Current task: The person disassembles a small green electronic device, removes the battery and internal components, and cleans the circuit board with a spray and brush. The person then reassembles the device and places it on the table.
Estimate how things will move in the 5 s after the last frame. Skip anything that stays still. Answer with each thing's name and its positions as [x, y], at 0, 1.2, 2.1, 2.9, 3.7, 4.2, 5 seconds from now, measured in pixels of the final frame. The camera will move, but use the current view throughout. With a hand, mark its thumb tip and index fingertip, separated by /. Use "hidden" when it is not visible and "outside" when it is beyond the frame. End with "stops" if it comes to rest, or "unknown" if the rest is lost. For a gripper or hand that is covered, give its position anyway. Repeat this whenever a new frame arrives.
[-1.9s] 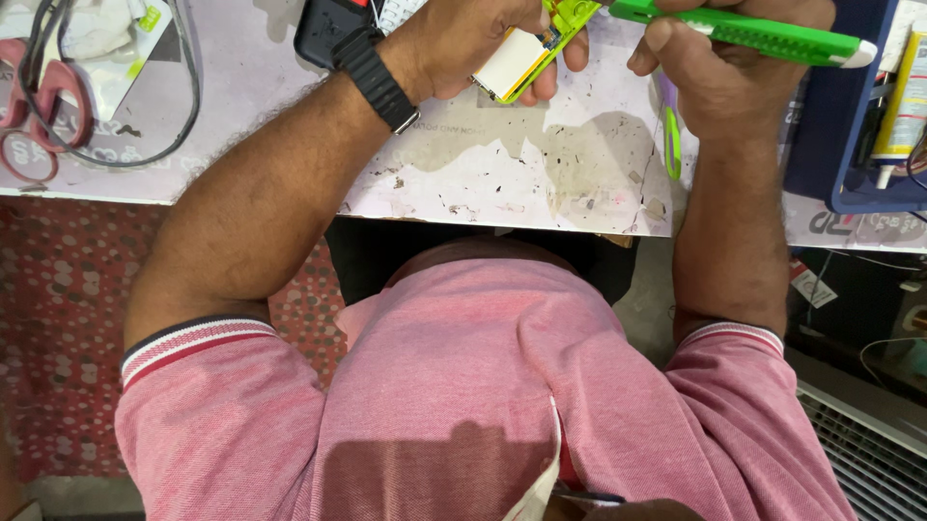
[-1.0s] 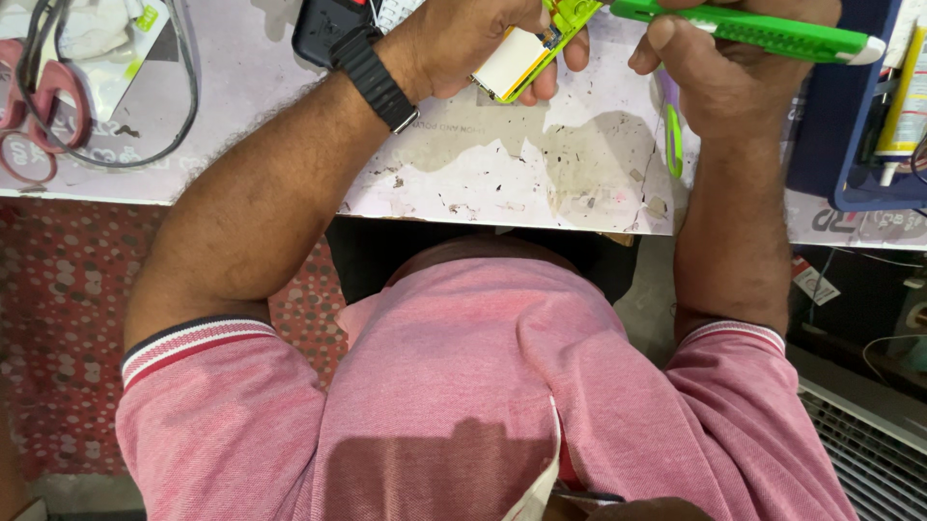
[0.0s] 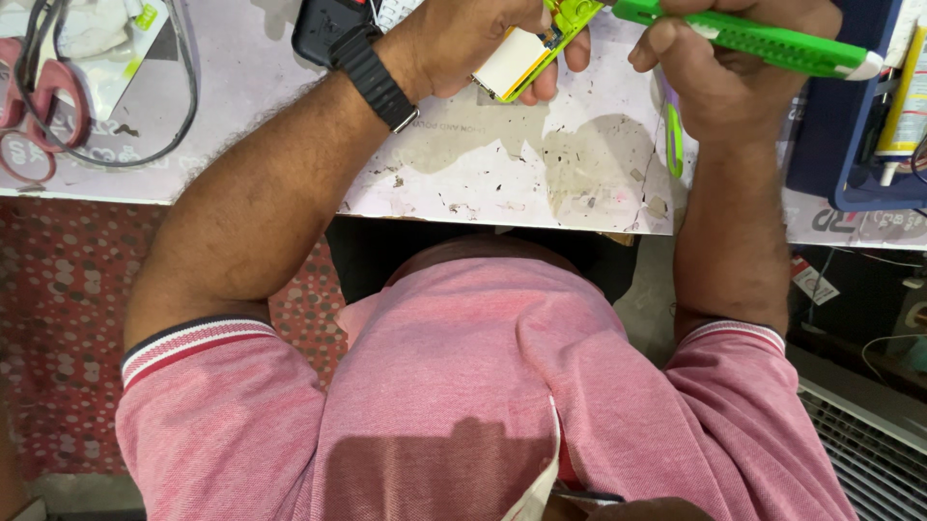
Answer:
lime green phone housing: [553, 39] [547, 41] [554, 32] [560, 27] [559, 26] stops
green utility knife: [742, 35] [732, 57] [766, 50] [741, 52] [710, 59] [685, 68] outside
left hand: [544, 18]/[596, 13] [547, 15]/[593, 17] outside/[584, 13] outside/[586, 7] outside/[585, 10] outside/[582, 9] outside/[579, 4]
right hand: [666, 16]/[665, 16] [647, 27]/[663, 19] [697, 1]/outside [684, 7]/outside [658, 16]/[670, 3] [641, 12]/[651, 9] outside

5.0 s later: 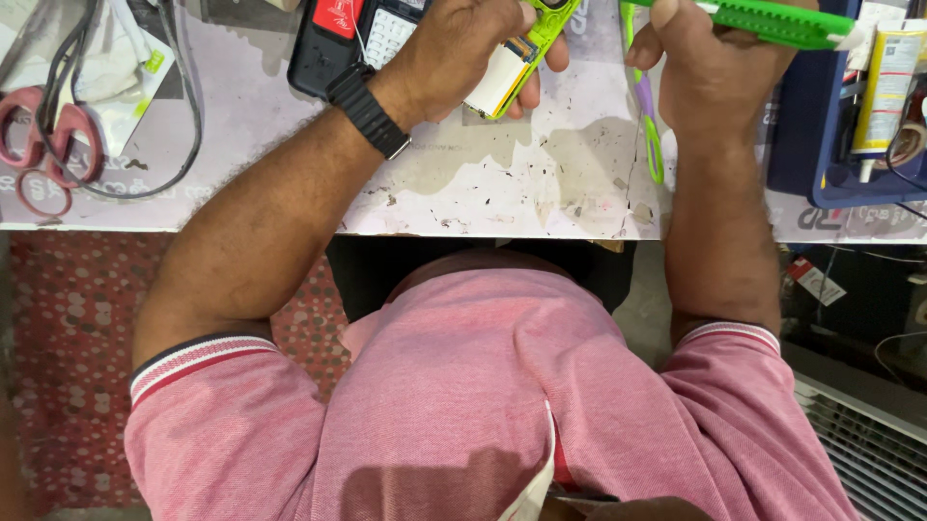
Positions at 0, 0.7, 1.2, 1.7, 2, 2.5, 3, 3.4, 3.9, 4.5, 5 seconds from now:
lime green phone housing: [537, 46] [539, 50] [534, 53] [533, 49] [537, 52] [534, 54] [532, 54] [536, 60] [538, 63] stops
green utility knife: [739, 13] [750, 13] [729, 45] [689, 70] [665, 87] [644, 105] [678, 81] [727, 33] [734, 19] [738, 37] [728, 55]
phone circuit board with white-backed screen: [498, 78] [497, 81] [494, 81] [494, 77] [495, 82] [495, 84] [493, 85] [495, 90] [496, 94] stops
left hand: [524, 11]/[555, 32] [525, 12]/[555, 33] [522, 8]/[553, 38] [522, 8]/[552, 36] [521, 12]/[554, 42] [521, 21]/[557, 37] [518, 21]/[553, 44] [521, 30]/[559, 31] [525, 34]/[557, 33] [532, 36]/[562, 37] [532, 39]/[562, 39]
right hand: outside outside [657, 10]/[662, 12] [638, 37]/[645, 26] [614, 46]/[615, 31] [609, 43]/[607, 45] [623, 41]/[622, 25] [653, 25]/[654, 14] [665, 9]/[656, 9] [663, 24]/[668, 12] [652, 29]/[639, 25]

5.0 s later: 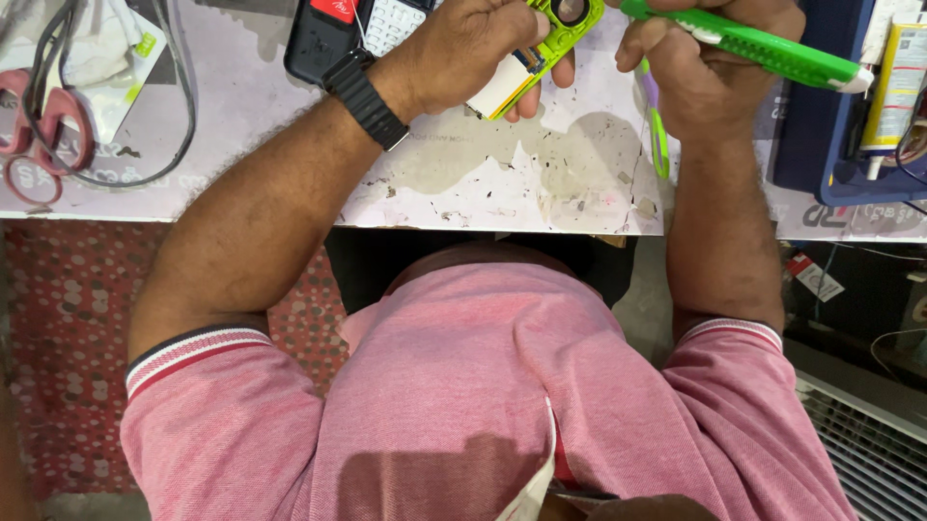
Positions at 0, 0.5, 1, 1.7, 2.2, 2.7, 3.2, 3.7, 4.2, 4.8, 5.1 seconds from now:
green utility knife: [742, 41] [751, 9] [745, 36] [717, 57] [719, 57] [749, 13] [752, 14] [747, 16] [741, 18] [771, 32] [768, 80]
left hand: [537, 22]/[568, 22] [539, 26]/[569, 37] [537, 27]/[568, 41] [535, 20]/[567, 27] [532, 24]/[567, 26] [537, 28]/[563, 41] [537, 28]/[565, 33] [535, 28]/[565, 33] [533, 43]/[592, 34] [536, 44]/[586, 42] [538, 53]/[579, 54]
right hand: [662, 12]/[649, 7] [671, 2]/[659, 9] [661, 15]/[649, 12] [664, 29]/[650, 13] [660, 26]/[645, 16] [665, 3]/[654, 28] [661, 1]/[651, 16] [660, 3]/[656, 20] [670, 3]/[660, 25] [692, 21]/[693, 20] [679, 38]/[688, 24]

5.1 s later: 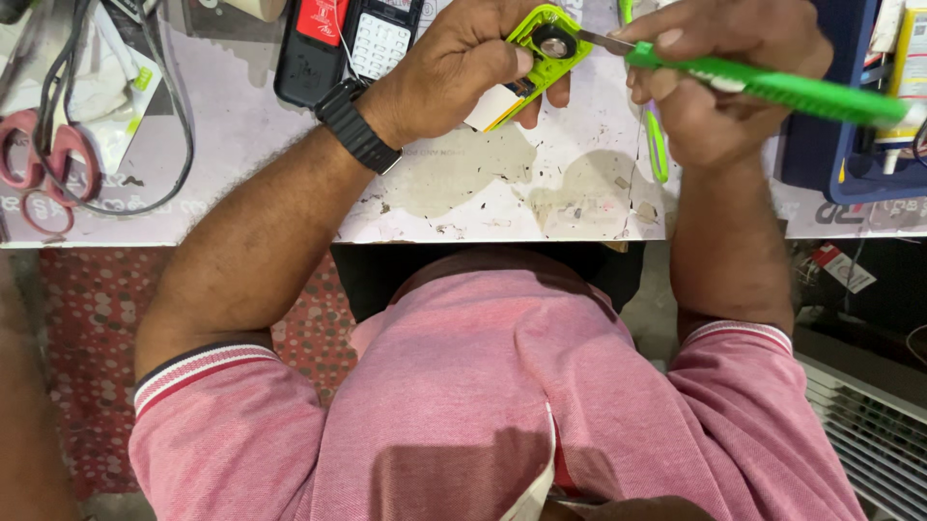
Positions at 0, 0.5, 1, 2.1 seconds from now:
green utility knife: [756, 81] [735, 102] [752, 56] [761, 51]
right hand: [662, 42]/[670, 27] [631, 58]/[653, 48] [651, 50]/[657, 31] [673, 35]/[679, 15]

